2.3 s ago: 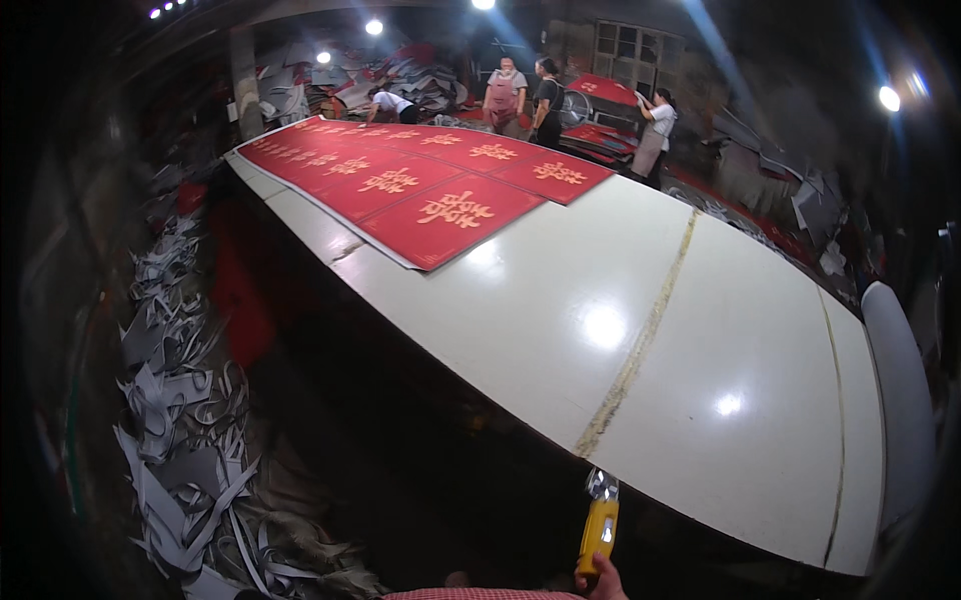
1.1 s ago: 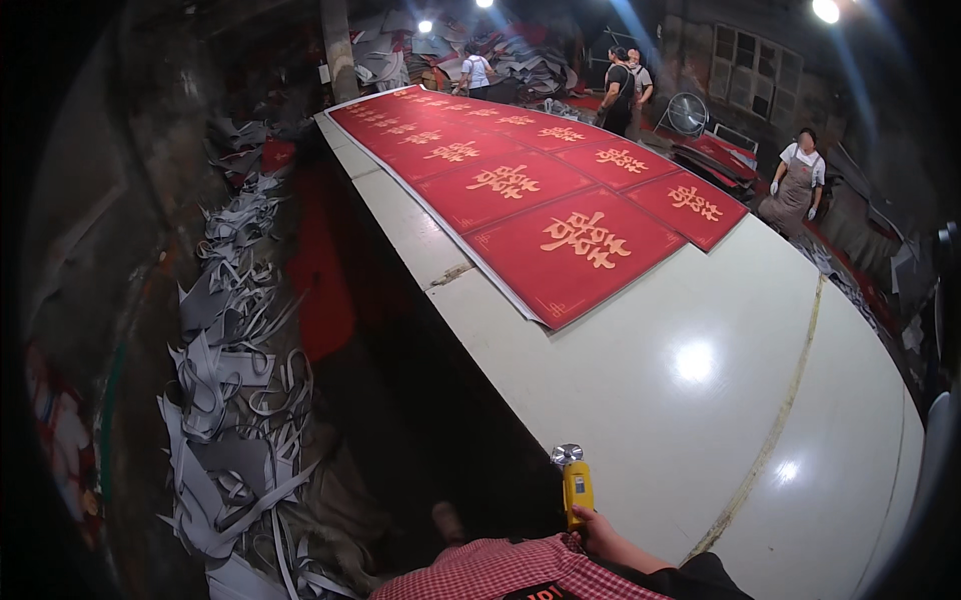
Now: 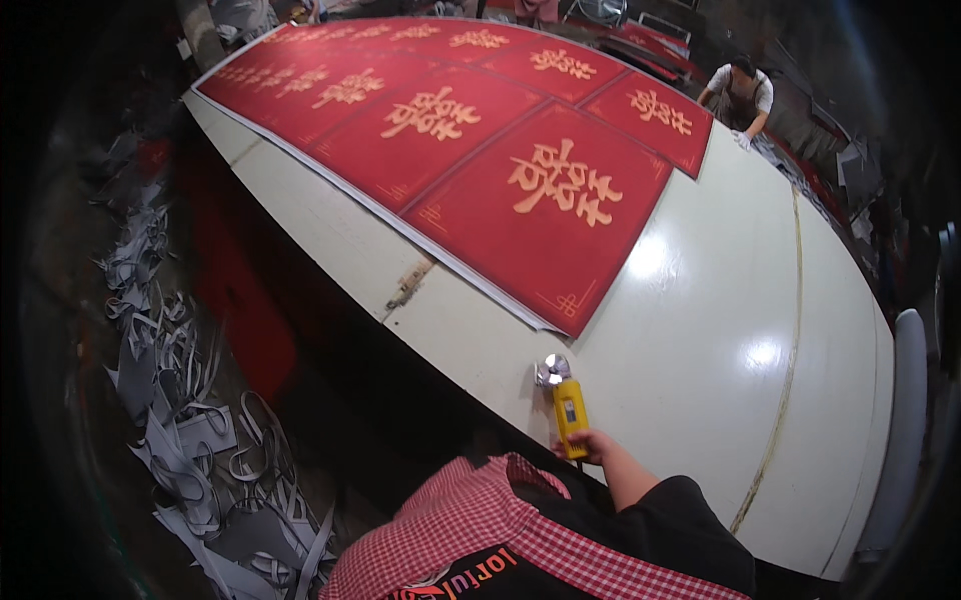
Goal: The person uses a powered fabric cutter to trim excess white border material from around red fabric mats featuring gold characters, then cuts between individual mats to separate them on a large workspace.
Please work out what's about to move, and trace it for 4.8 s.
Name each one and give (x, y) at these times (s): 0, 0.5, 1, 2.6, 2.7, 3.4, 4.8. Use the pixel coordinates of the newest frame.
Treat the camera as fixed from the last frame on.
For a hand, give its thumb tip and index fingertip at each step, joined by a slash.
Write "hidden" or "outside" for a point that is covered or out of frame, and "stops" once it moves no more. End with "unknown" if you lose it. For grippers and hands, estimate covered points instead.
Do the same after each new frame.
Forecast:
yellow electric rotary fabric cutter: (568, 405) (581, 390) (606, 363) (535, 306) (530, 303) (485, 268) (397, 209)
left hand: (382, 543)/(379, 539) (343, 487)/(340, 481) (344, 481)/(342, 475) (348, 485)/(345, 480) (343, 483)/(341, 478) (303, 466)/(303, 464) (249, 360)/(251, 360)
right hand: (568, 439)/(557, 437) (590, 430)/(599, 419) (625, 396)/(634, 381) (557, 334)/(563, 315) (551, 330)/(558, 311) (502, 293)/(511, 277) (402, 224)/(414, 213)

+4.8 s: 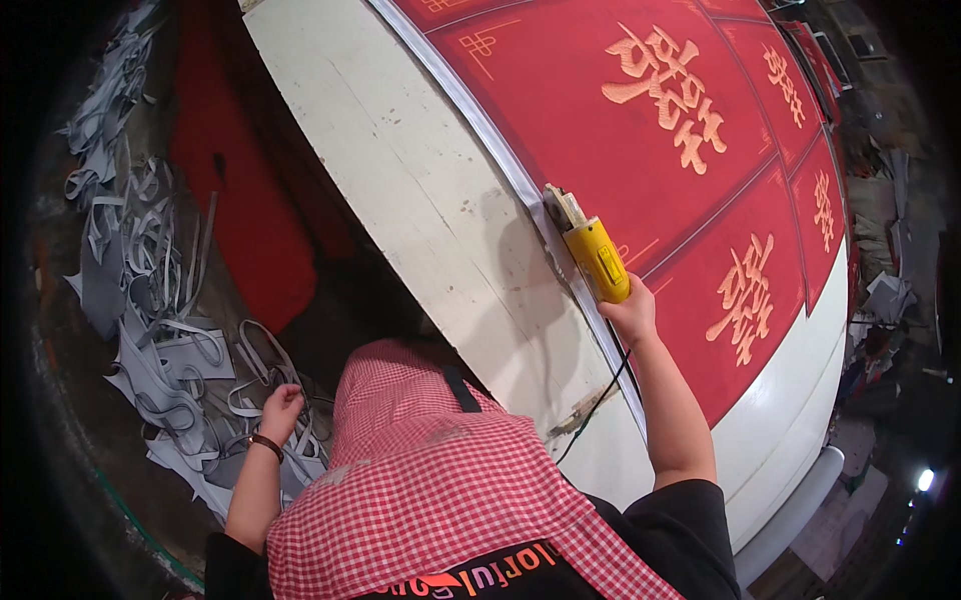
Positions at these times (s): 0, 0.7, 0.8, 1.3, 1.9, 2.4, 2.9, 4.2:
yellow electric rotary fabric cutter: (590, 250) (538, 164) (536, 157) (499, 103) (456, 53) (418, 8) outside outside
left hand: (300, 399)/(298, 390) (252, 146)/(251, 127) (258, 122)/(258, 103) (296, 33)/(282, 24) (301, 38)/(285, 30) (306, 45)/(289, 30) outside outside
right hand: (600, 302)/(614, 276) (545, 212)/(563, 187) (543, 205)/(561, 180) (507, 142)/(530, 122) (456, 84)/(479, 71) (414, 29)/(438, 20) outside outside

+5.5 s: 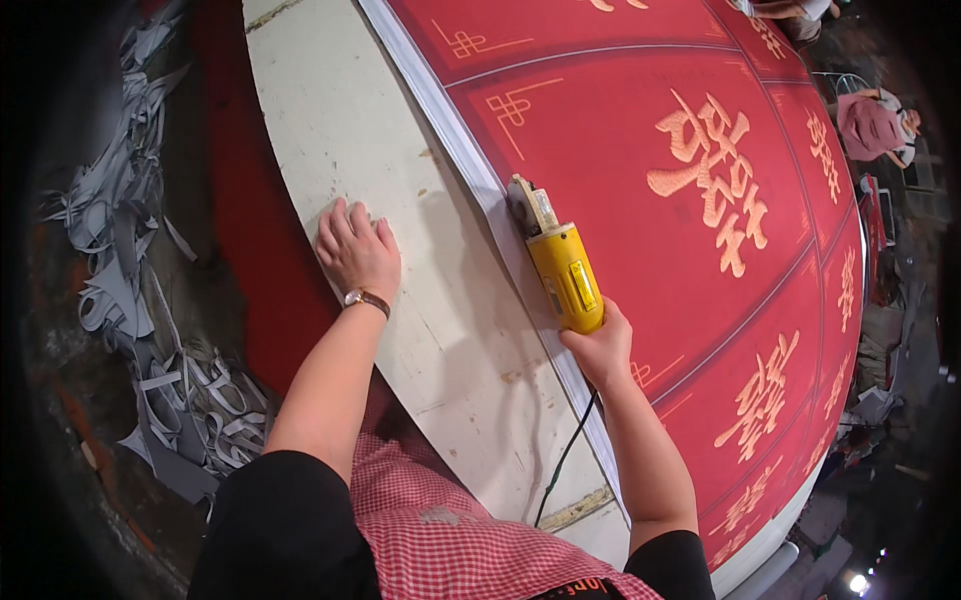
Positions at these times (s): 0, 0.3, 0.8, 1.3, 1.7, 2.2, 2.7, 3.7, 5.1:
yellow electric rotary fabric cutter: (560, 262) (540, 224) (504, 153) (470, 94) (440, 51) (416, 17) outside outside outside
left hand: (377, 223)/(359, 205) (380, 230)/(360, 209) (357, 182)/(334, 146) (307, 55)/(293, 50) (306, 59)/(294, 52) (301, 69)/(292, 54) outside outside outside
right hand: (564, 331)/(585, 298) (543, 292)/(566, 261) (503, 208)/(531, 187) (466, 140)/(492, 126) (435, 87)/(461, 79) (403, 39)/(433, 33) (377, 1)/outside outside outside

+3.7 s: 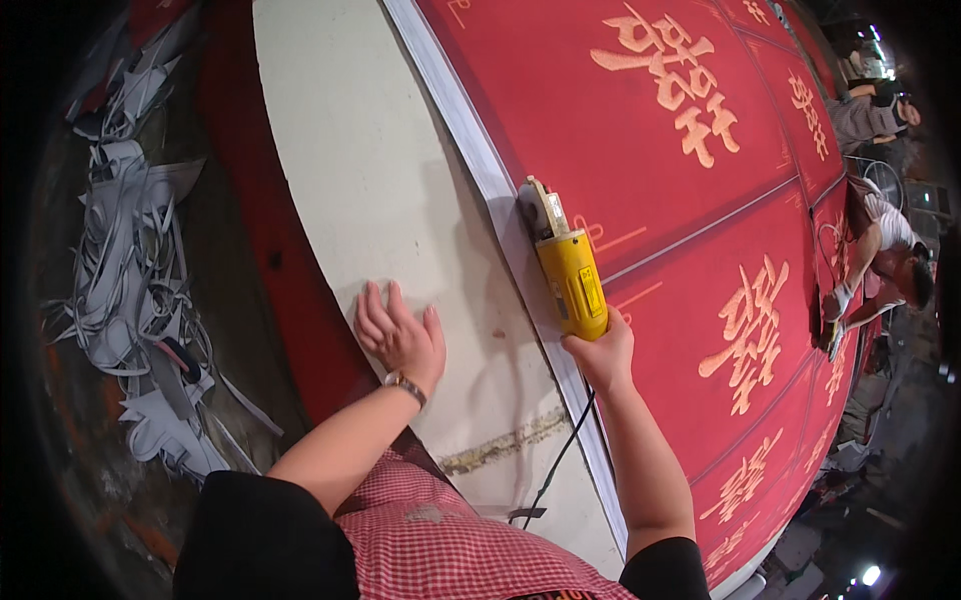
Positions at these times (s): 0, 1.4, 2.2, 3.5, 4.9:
yellow electric rotary fabric cutter: (568, 270) (481, 86) (436, 9) outside outside
left hand: (426, 318)/(393, 289) (341, 84)/(324, 65) outside outside outside
right hand: (568, 335)/(585, 308) (475, 130)/(501, 122) (421, 30)/(450, 28) outside outside

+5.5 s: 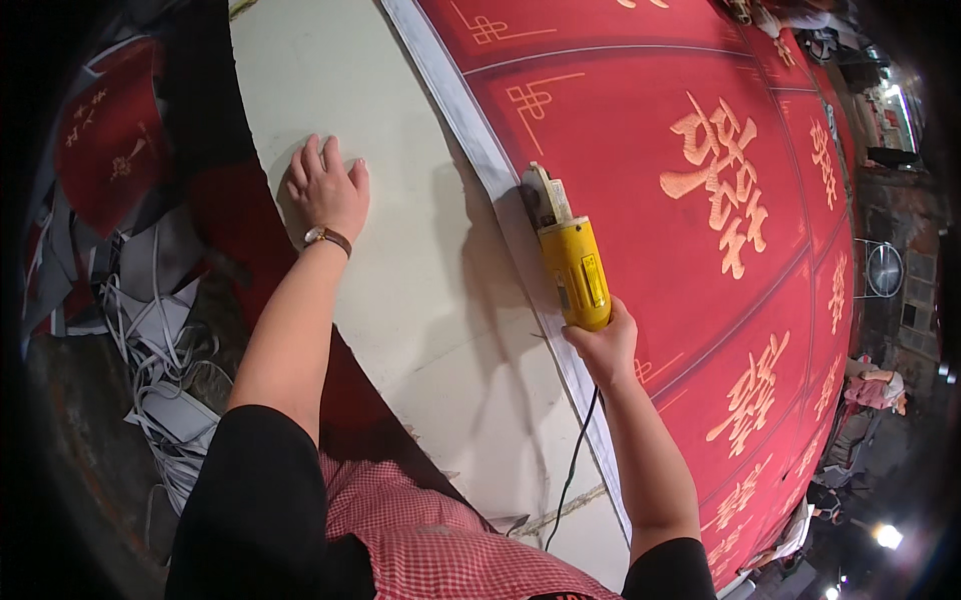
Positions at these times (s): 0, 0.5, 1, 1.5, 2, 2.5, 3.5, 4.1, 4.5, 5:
yellow electric rotary fabric cutter: (572, 259) (535, 179) (503, 109) (471, 54) (440, 10) outside outside outside outside outside
left hand: (356, 166)/(332, 142) (360, 179)/(337, 151) (370, 205)/(343, 160) (302, 21)/(289, 8) (305, 26)/(291, 11) (303, 35)/(289, 14) outside outside outside outside
right hand: (567, 328)/(585, 302) (534, 244)/(551, 226) (501, 164)/(525, 147) (464, 95)/(490, 87) (432, 41)/(457, 38) outside outside outside outside outside

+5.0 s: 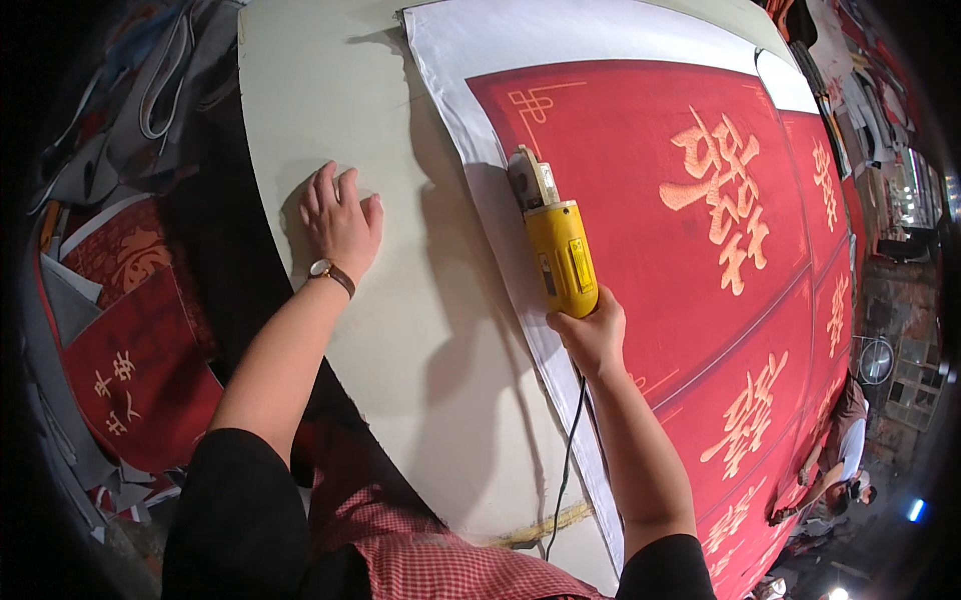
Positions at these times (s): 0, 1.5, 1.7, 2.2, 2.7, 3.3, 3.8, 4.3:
yellow electric rotary fabric cutter: (557, 244) (505, 92) (552, 226) (583, 275) (581, 290) (559, 281) (547, 281) (390, 178)
left hand: (371, 197)/(352, 170) (363, 215)/(349, 184) (363, 204)/(345, 177) (390, 201)/(371, 180) (384, 220)/(366, 189) (366, 229)/(348, 193) (397, 112)/(410, 79) (448, 48)/(460, 48)
right hand: (554, 314)/(570, 290) (486, 148)/(480, 126) (528, 286)/(531, 265) (568, 323)/(559, 306) (554, 336)/(549, 316) (525, 326)/(530, 312) (495, 305)/(506, 301) (316, 199)/(344, 214)

